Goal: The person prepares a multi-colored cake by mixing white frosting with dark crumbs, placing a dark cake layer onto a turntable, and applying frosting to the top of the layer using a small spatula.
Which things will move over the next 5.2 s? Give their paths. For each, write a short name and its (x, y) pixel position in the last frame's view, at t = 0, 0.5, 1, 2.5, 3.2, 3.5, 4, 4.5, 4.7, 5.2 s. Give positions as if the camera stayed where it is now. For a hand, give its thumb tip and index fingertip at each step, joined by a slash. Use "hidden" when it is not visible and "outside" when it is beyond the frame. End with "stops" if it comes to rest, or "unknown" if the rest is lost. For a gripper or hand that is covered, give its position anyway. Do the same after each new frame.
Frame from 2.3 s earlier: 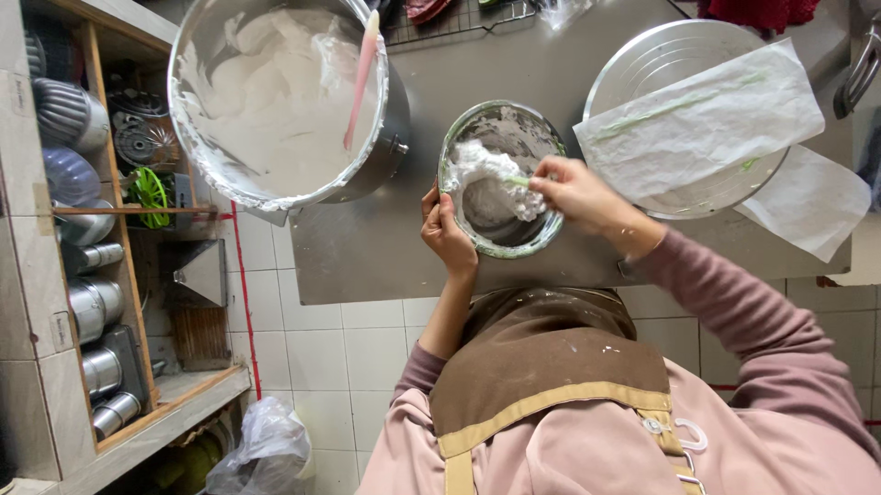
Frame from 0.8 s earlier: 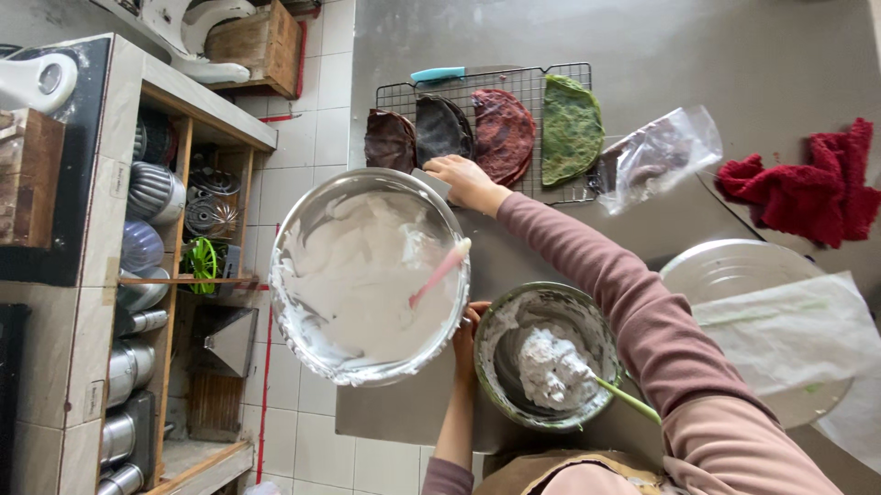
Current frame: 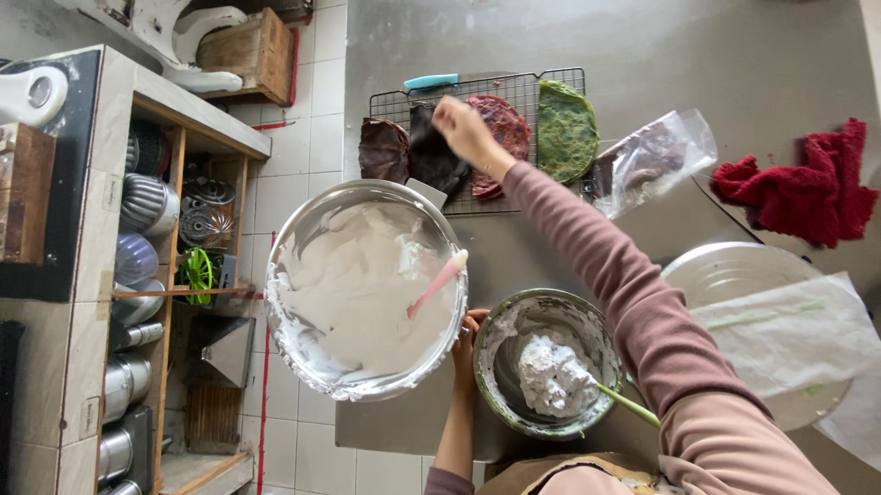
dark half-round crepe layer: (435, 146) (551, 107) (743, 328) outside outside outside outside (827, 419) (825, 389) (813, 366)
dark folded crepe piece: hidden (553, 114) (722, 320) (732, 312) (651, 141) (628, 175) stops
left hand: (467, 322)/(482, 329) (467, 335)/(476, 330) (747, 409)/(741, 356) (742, 325)/(766, 318) (648, 135)/(672, 130) (622, 166)/(620, 180) (804, 341)/(868, 368) (869, 431)/(878, 396) (811, 423)/(800, 366) (768, 393)/(751, 353)
right hand: (435, 121)/(439, 122) (568, 53)/(567, 59) (828, 331)/(832, 328) outside outside outside outside (878, 376)/(834, 356) outside/(870, 355) (873, 361)/(857, 342)

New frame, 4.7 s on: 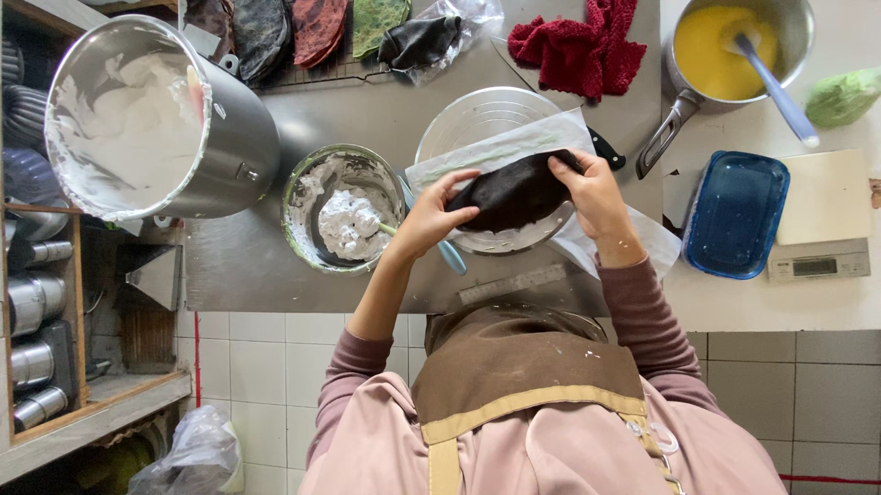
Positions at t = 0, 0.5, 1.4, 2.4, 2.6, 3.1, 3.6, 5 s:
small green spatula: (381, 227) (381, 227) (381, 227) (381, 227) (381, 227) (381, 227) (377, 228) (397, 239)
dark half-round crepe layer: (512, 194) (509, 178) (494, 174) (497, 170) (500, 172) (498, 171) (490, 175) (490, 175)
green-smeared parchment sheet: (502, 159) (502, 159) (505, 171) (503, 169) (507, 174) stops
left hand: (477, 214)/(482, 173) (475, 205)/(462, 173) (437, 159)/(435, 158) (445, 168)/(430, 164) (473, 173)/(465, 155) (497, 207)/(464, 152) (397, 286)/(378, 281) (308, 262)/(313, 254)
right hand: (553, 163)/(543, 158) (537, 161)/(530, 148) (537, 160)/(543, 149) (565, 162)/(571, 126) (543, 167)/(543, 139) (508, 200)/(538, 135) (394, 249)/(393, 225) (414, 257)/(406, 253)

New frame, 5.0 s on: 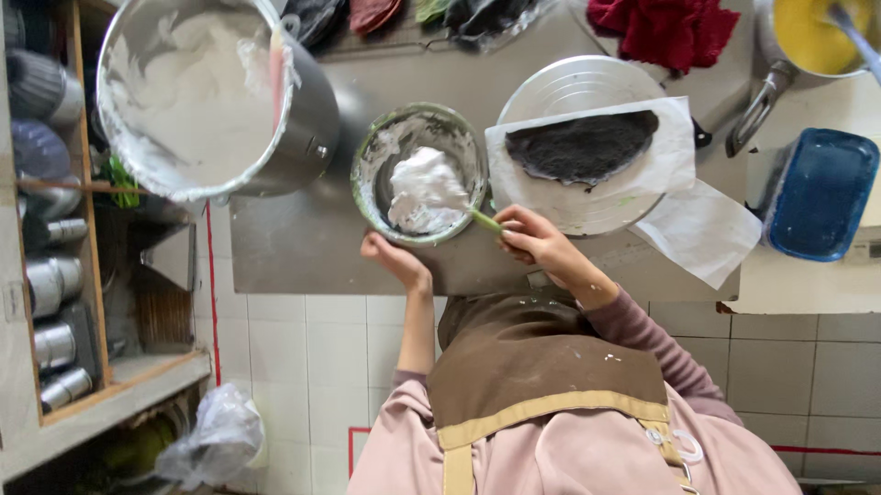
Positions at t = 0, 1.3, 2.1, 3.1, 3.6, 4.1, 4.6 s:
small green spatula: (475, 214) (637, 191) (691, 174) (678, 173) (703, 155) (644, 161) (630, 140)
left hand: (373, 238)/(375, 229) (563, 224)/(563, 190) (564, 223)/(564, 189) (569, 229)/(567, 192) (574, 243)/(572, 208) (541, 62)/(534, 64) (562, 63)/(557, 43)
right hand: (508, 233)/(498, 228) (656, 218)/(661, 219) (706, 204)/(708, 208) (699, 200)/(701, 201) (716, 188)/(718, 189) (673, 185)/(671, 171) (665, 155)/(654, 145)

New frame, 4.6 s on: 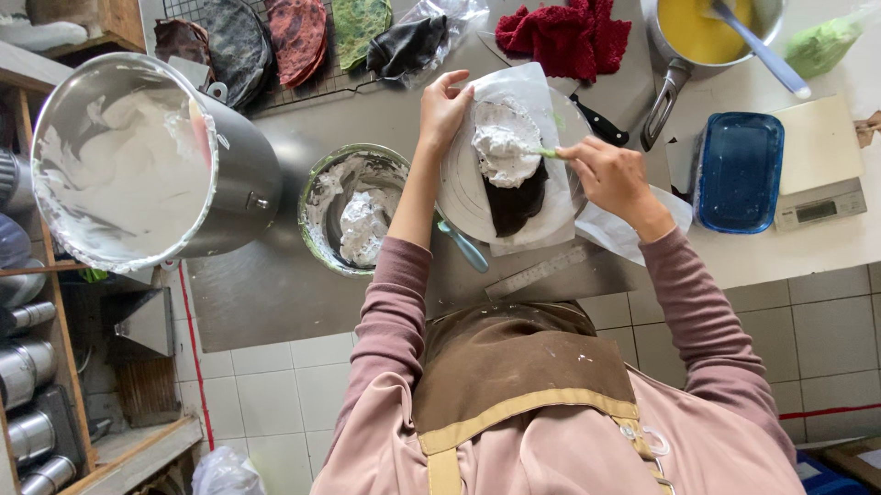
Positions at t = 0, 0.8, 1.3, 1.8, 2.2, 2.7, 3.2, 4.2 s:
small green spatula: (541, 151) (543, 234) (553, 182) (559, 200) (564, 185) (547, 250) (548, 144) (555, 157)
right hand: (572, 161)/(560, 153) (577, 242)/(563, 232) (579, 197)/(573, 190) (594, 217)/(583, 209) (594, 198)/(587, 186) (587, 253)/(572, 245) (587, 154)/(577, 145) (592, 178)/(578, 170)

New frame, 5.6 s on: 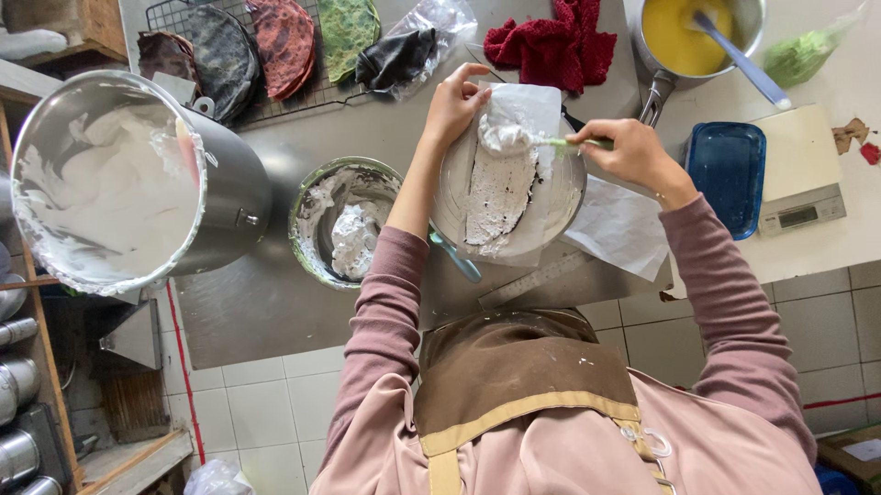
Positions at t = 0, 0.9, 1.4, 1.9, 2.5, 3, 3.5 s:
small green spatula: (548, 142) (553, 120) (551, 139) (545, 211) (540, 122) (534, 199) (548, 237)
left hand: (489, 92)/(485, 71) (487, 89)/(485, 66) (488, 92)/(485, 67) (484, 91)/(479, 69) (481, 91)/(475, 68) (483, 95)/(476, 71) (471, 92)/(466, 77)
right hand: (583, 148)/(572, 138) (583, 130)/(575, 121) (588, 147)/(578, 137) (583, 219)/(570, 207) (575, 129)/(563, 121) (569, 206)/(556, 197) (572, 253)/(559, 245)

